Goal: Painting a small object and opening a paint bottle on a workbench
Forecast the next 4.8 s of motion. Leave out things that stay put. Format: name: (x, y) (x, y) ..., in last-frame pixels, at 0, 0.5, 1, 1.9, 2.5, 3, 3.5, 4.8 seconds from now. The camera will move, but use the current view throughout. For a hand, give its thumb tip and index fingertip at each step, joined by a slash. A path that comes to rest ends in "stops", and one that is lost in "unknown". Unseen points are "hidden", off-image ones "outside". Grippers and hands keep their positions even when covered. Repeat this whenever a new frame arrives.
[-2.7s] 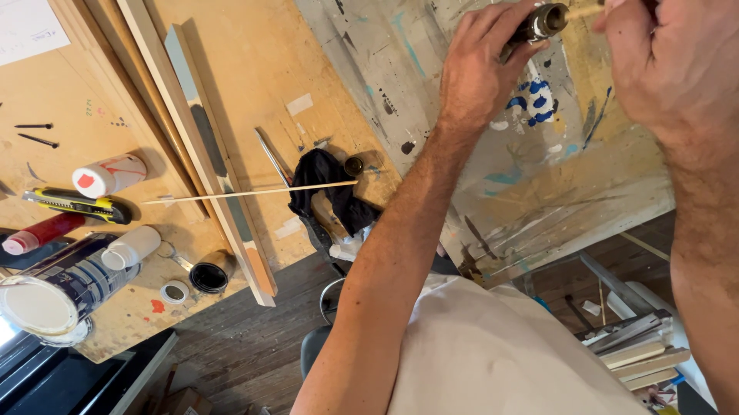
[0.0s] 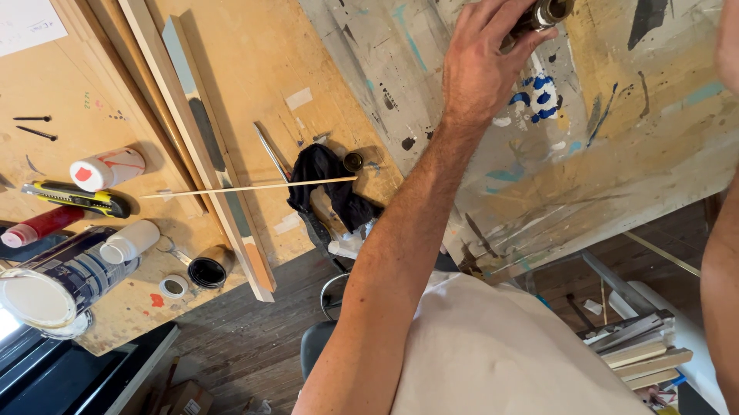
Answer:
small glass paint bottle: (540, 15) (533, 19) (533, 29) (416, 279) (224, 366) (105, 333) stops
paint-stained wooden stir stick: hidden hidden (579, 25) (512, 349) outside outside (61, 394) outside
left hand: (552, 36)/outside (544, 37)/outside (545, 45)/(529, 1) (428, 286)/(411, 266) (240, 366)/(209, 360) (119, 336)/(95, 329) (111, 334)/(100, 318) (112, 336)/(100, 318)

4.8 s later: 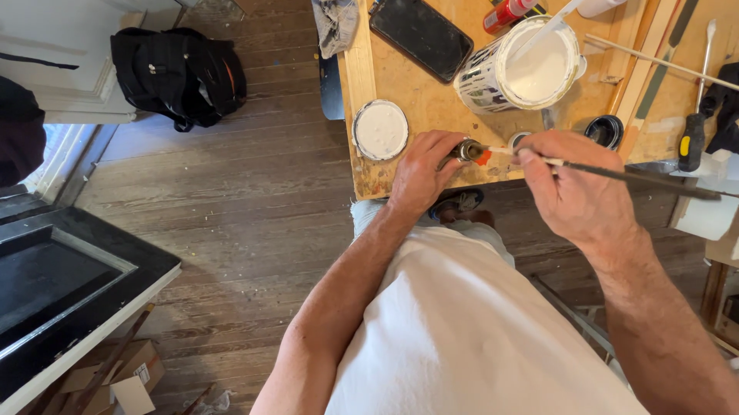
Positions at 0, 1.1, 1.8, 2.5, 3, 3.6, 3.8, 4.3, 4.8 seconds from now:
paint-stained wooden stir stick: (598, 171) (566, 176) (561, 172) (569, 165) (547, 172) (561, 159) (569, 174) (561, 162) (558, 170)
right hand: (527, 155)/(521, 165) (505, 159)/(502, 166) (502, 157)/(501, 166) (504, 153)/(503, 160) (506, 157)/(501, 164) (503, 151)/(497, 160) (511, 154)/(506, 164) (549, 153)/(536, 155) (510, 155)/(506, 163)

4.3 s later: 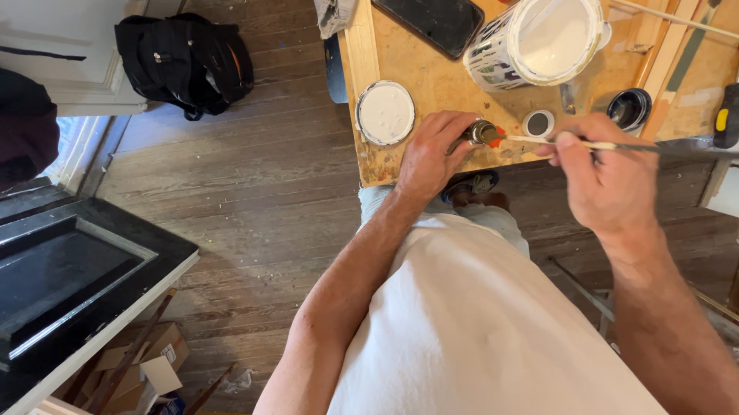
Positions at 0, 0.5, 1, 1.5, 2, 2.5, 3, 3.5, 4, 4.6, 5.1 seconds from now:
small glass paint bottle: (478, 133) (476, 133) (488, 140) (508, 160) (515, 168) (496, 151) (479, 123) stops
paint-stained wooden stir stick: (577, 143) (574, 152) (604, 161) (587, 177) (662, 182) (551, 154) (578, 86) (585, 95) (585, 95) hidden hidden
left hand: (479, 143)/(477, 117) (479, 143)/(476, 118) (493, 151)/(494, 123) (514, 173)/(518, 136) (520, 181)/(527, 142) (439, 136)/(437, 147) (416, 126)/(413, 155) (464, 168)/(460, 205) (681, 223)/(655, 253) (578, 193)/(573, 220) (471, 150)/(452, 115)
right hand: (565, 133)/(552, 135) (523, 136)/(518, 144) (501, 174)/(512, 127) (485, 167)/(493, 141) (491, 168)/(497, 149) (473, 159)/(483, 133) (453, 132)/(472, 101) (568, 164)/(540, 148) (732, 297)/(702, 282) outside/(718, 299) (579, 149)/(587, 147)

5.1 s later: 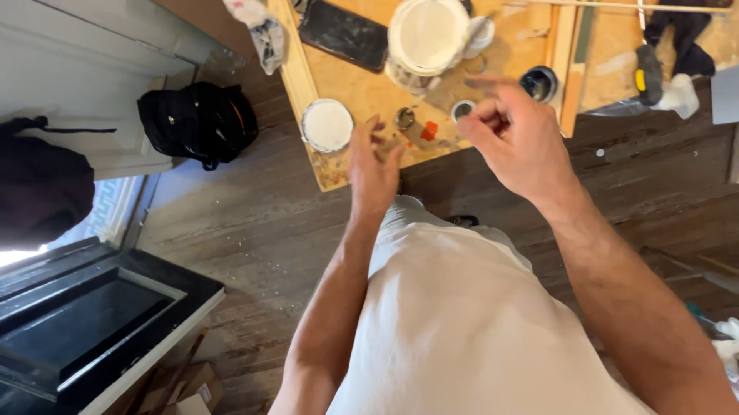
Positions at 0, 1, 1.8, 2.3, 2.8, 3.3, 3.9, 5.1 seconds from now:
small glass paint bottle: (404, 119) (419, 122) (442, 115) (441, 116) (445, 115) (449, 113) (454, 112) (457, 116)
paint-stained wooden stir stick: hidden (537, 99) (624, 102) (647, 102) (655, 109) (664, 116) (671, 115) (677, 115)
left hand: (403, 146)/(380, 119) (421, 131)/(418, 105) (443, 127)/(444, 101) (442, 127)/(442, 103) (443, 129)/(448, 101) (435, 117)/(455, 99) (437, 113)/(458, 97) (446, 132)/(448, 105)
right hand: (462, 123)/(472, 121) (489, 100)/(485, 100) (573, 97)/(558, 104) (645, 90)/(629, 100) (678, 98)/(654, 106) (685, 104)/(655, 114) (695, 104)/(669, 112) (693, 104)/(666, 110)

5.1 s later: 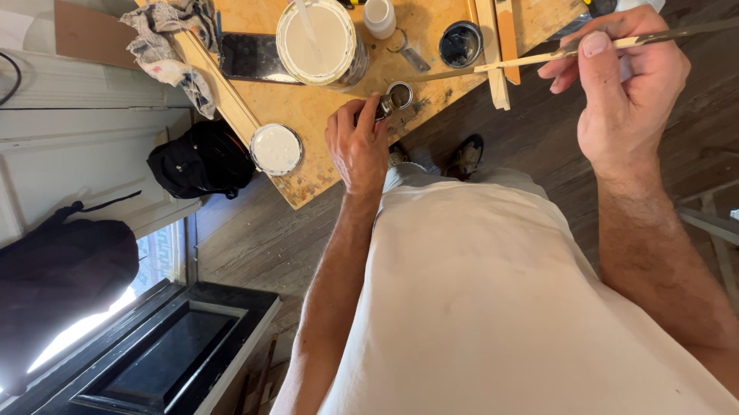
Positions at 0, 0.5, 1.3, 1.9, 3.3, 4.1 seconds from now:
small glass paint bottle: (390, 101) (381, 105) (343, 127) (341, 131) (340, 120) (342, 118)
paint-stained wooden stir stick: (572, 53) (550, 57) (415, 101) (395, 117) (357, 84) (385, 85)
left hand: (389, 118)/(375, 95) (394, 115)/(373, 92) (358, 130)/(342, 114) (357, 134)/(340, 117) (356, 124)/(336, 106) (345, 156)/(323, 141)
right hand: (592, 32)/(576, 42) (561, 37)/(550, 49) (356, 121)/(367, 121) (343, 128)/(362, 134) (341, 85)/(348, 76) (430, 135)/(425, 99)

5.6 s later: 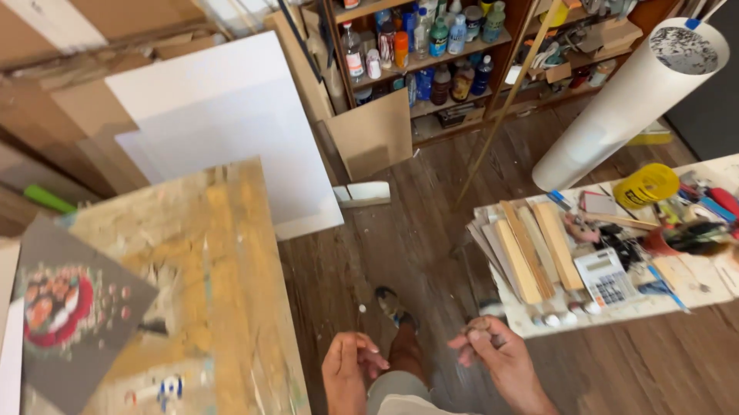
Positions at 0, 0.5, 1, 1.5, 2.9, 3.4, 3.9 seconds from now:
left hand: (349, 334)/(369, 354) (302, 155)/(307, 177) (279, 110)/(298, 119) (305, 73)/(320, 80) (339, 59)/(342, 61) outside outside
right hand: (475, 331)/(465, 342) (436, 144)/(427, 169) (398, 46)/(396, 57) (405, 10)/(406, 19) outside outside outside

